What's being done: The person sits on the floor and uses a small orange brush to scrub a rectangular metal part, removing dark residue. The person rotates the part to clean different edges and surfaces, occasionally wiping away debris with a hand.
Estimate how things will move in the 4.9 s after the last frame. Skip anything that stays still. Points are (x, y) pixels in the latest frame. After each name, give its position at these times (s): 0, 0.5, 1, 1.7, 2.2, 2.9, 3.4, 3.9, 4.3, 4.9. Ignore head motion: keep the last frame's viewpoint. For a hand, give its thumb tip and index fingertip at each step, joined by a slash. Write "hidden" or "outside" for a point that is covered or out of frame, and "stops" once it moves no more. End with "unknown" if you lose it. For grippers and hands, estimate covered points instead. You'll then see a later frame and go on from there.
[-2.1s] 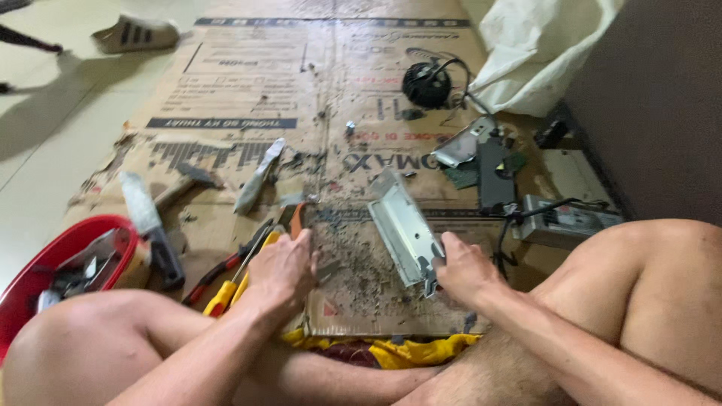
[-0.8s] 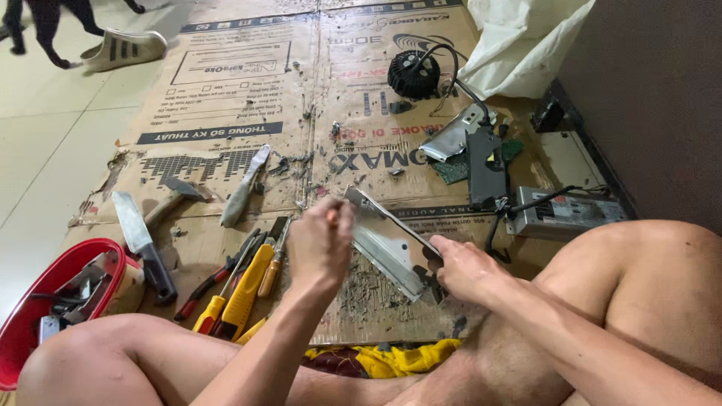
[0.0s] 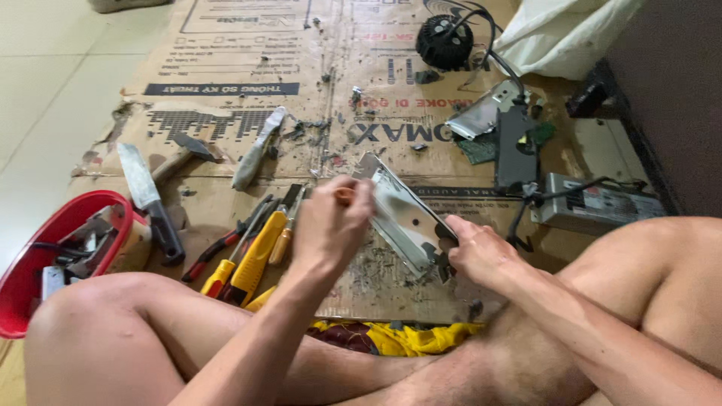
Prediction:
rectangular silver metal casing: (404, 220) (405, 216) (402, 219) (402, 216) (406, 211) (410, 211) (413, 206) (411, 218) (427, 214) (400, 221)
small orange brush: (357, 200) (373, 225) (338, 182) (318, 176) (343, 177) (265, 119) stops
yellow-handled scraper knife: (264, 298) (264, 298) hidden hidden hidden hidden (326, 275) (316, 273) (352, 246) (304, 256)
left hand: (371, 190)/(376, 197) (387, 217)/(392, 216) (353, 169)/(362, 176) (339, 165)/(342, 167) (360, 164)/(362, 162) (319, 275)/(322, 254) (326, 263)/(319, 270) (331, 255)/(327, 264) (365, 224)/(362, 232) (325, 241)/(329, 240)
right hand: (458, 257)/(448, 224) (455, 250)/(442, 241) (455, 256)/(438, 245) (452, 255)/(444, 261) (454, 245)/(437, 239) (417, 235)/(457, 277) (436, 246)/(472, 196) (418, 248)/(456, 237) (441, 237)/(451, 257) (435, 239)/(437, 240)

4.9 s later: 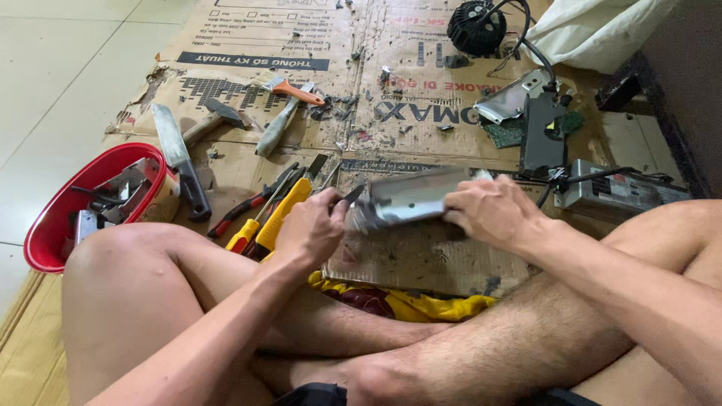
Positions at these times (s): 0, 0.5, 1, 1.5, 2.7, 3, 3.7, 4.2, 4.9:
rectangular silver metal casing: (420, 198) (413, 212) (429, 211) (430, 201) (427, 206) (427, 204) (427, 205) (428, 204) (425, 199)
yellow-handled scraper knife: (342, 201) (343, 205) (253, 229) (277, 235) (326, 269) (324, 264) (326, 269) (332, 275) (363, 188)
left hand: (348, 208)/(351, 209) (341, 207)/(344, 212) (356, 199)/(347, 204) (372, 217)/(363, 227) (398, 262)/(390, 265) (392, 249)/(392, 255) (392, 257)/(393, 264) (407, 268)/(400, 278) (418, 248)/(407, 247)
right hand: (454, 217)/(455, 219) (439, 224)/(429, 225) (460, 195)/(510, 184) (459, 210)/(469, 202) (455, 235)/(460, 225) (456, 232)/(460, 224) (456, 231)/(460, 224) (456, 235)/(460, 226) (453, 238)/(461, 227)

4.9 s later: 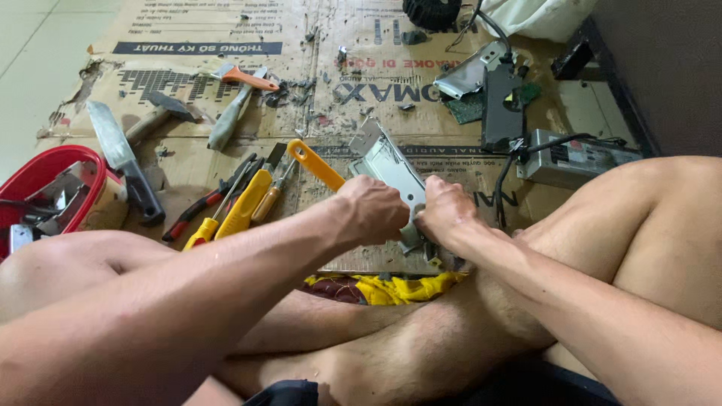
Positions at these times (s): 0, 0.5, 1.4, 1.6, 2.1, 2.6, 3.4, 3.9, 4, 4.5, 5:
rectangular silver metal casing: (391, 180) (391, 182) (391, 178) (390, 179) (390, 180) (388, 187) (391, 188) (388, 189) (386, 189) (391, 192) (389, 196)
yellow-handled scraper knife: (327, 175) (313, 222) (329, 206) (308, 219) (308, 227) (309, 259) (306, 284) (304, 276) (304, 283) (302, 271) (300, 235)
left hand: (387, 231)/(376, 231) (385, 237)/(373, 242) (393, 244)/(380, 252) (388, 237)/(378, 242) (376, 243)/(370, 251) (383, 245)/(377, 259) (384, 250)/(378, 251) (376, 253)/(369, 269) (375, 254)/(376, 271) (378, 263)/(371, 271) (393, 250)/(377, 260)
right hand: (422, 218)/(429, 206) (421, 213)/(429, 204) (418, 222)/(425, 209) (416, 217)/(424, 207) (415, 222)/(423, 202) (413, 229)/(420, 198) (425, 219)/(424, 201) (425, 227)/(424, 205) (425, 229)/(425, 205) stops

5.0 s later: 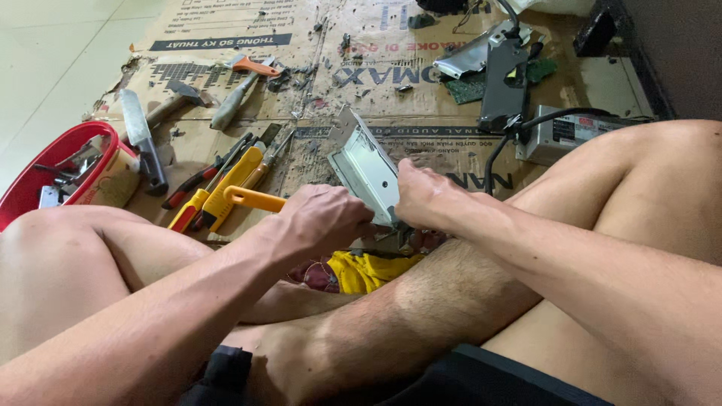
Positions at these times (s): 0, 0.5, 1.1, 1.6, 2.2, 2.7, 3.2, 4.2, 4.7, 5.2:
rectangular silver metal casing: (367, 171) (365, 170) (367, 170) (378, 166) (375, 166) (376, 163) (375, 162) (386, 158) stops
yellow-handled scraper knife: (271, 203) (281, 239) (274, 246) (280, 300) (281, 300) (282, 300) (265, 306) hidden hidden (241, 279)
left hand: (365, 225)/(350, 236) (359, 233)/(348, 246) (372, 239)/(360, 251) (365, 232)/(357, 249) (383, 228)/(376, 253) (378, 227)/(353, 246) (373, 214)/(357, 250) (370, 236)/(368, 252) (364, 231)/(360, 243) (363, 234)/(353, 249)
right hand: (404, 210)/(407, 189) (409, 209)/(408, 188) (402, 206)/(409, 186) (395, 204)/(414, 182) (395, 204)/(412, 184) (390, 203)/(408, 188) (390, 200)/(408, 186) (396, 196)/(424, 173) (393, 196)/(419, 176) (398, 193)/(418, 177)

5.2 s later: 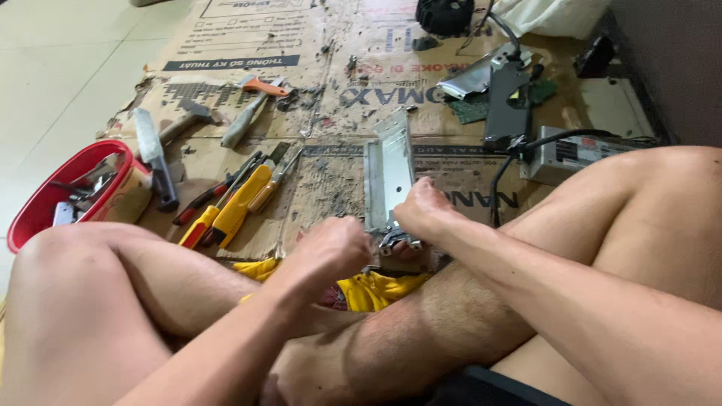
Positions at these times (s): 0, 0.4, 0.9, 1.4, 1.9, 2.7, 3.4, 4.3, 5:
rectangular silver metal casing: (389, 178) (391, 176) (389, 179) (362, 184) (353, 186) (339, 184) (338, 183) (342, 184) (337, 188)
yellow-handled scraper knife: (248, 298) (247, 282) (246, 264) (245, 246) (257, 214) (272, 205) (274, 188) (274, 177) (266, 231)
left hand: (369, 252)/(359, 267) (374, 249)/(372, 268) (359, 250)/(355, 266) (340, 240)/(333, 249) (327, 222)/(322, 227) (336, 228)/(326, 239) (333, 231)/(321, 236) (335, 220)/(328, 230) (339, 230)/(331, 240)
right hand: (403, 211)/(423, 195) (400, 214)/(425, 194) (404, 216)/(428, 195) (403, 210)/(401, 184) (396, 221)/(391, 183) (389, 211)/(375, 189) (385, 209)/(373, 193) (388, 208)/(373, 186) (379, 206)/(370, 197)

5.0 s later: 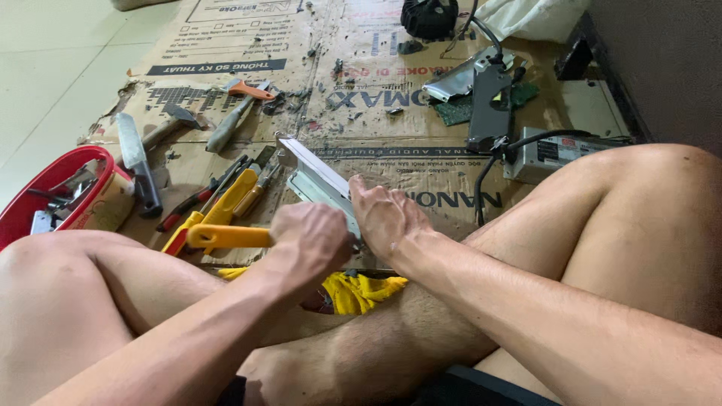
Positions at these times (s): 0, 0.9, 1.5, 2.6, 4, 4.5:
yellow-handled scraper knife: (253, 237) (249, 257) (244, 253) (231, 259) (248, 253) (252, 229)
left hand: (327, 233)/(319, 244) (328, 240)/(319, 247) (316, 238)/(314, 251) (312, 240)/(309, 250) (339, 239)/(329, 247) (335, 236)/(332, 242)
right hand: (365, 208)/(357, 200) (371, 211)/(359, 184) (377, 219)/(365, 189) (376, 219)/(351, 192) (376, 223)/(369, 203) (374, 221)/(369, 203)

